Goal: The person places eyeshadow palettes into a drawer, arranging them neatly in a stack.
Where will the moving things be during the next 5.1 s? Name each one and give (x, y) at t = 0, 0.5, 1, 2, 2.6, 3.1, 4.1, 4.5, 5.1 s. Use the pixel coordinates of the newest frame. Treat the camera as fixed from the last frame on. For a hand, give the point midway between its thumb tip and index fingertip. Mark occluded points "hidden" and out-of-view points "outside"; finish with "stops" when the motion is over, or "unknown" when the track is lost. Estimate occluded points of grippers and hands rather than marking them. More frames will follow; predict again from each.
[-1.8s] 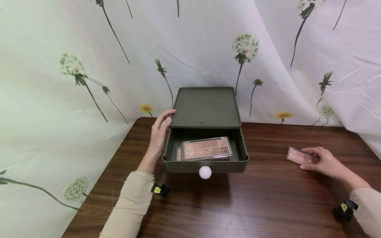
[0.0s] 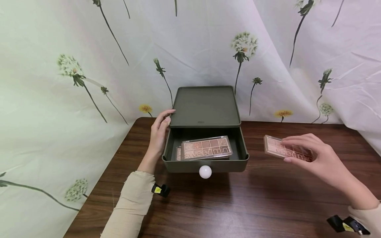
clear-cased eyeshadow palette: (288, 149) (270, 144) (236, 141) (206, 146) (207, 144) (207, 144) (207, 144) (207, 144) hidden
dark green drawer with white knob: (205, 154) (205, 154) (205, 154) (205, 154) (205, 154) (205, 154) (206, 152) (205, 144) (203, 136)
right hand: (277, 152) (258, 147) (224, 144) (191, 150) (199, 148) (200, 178) (198, 169) (196, 158) (195, 145)

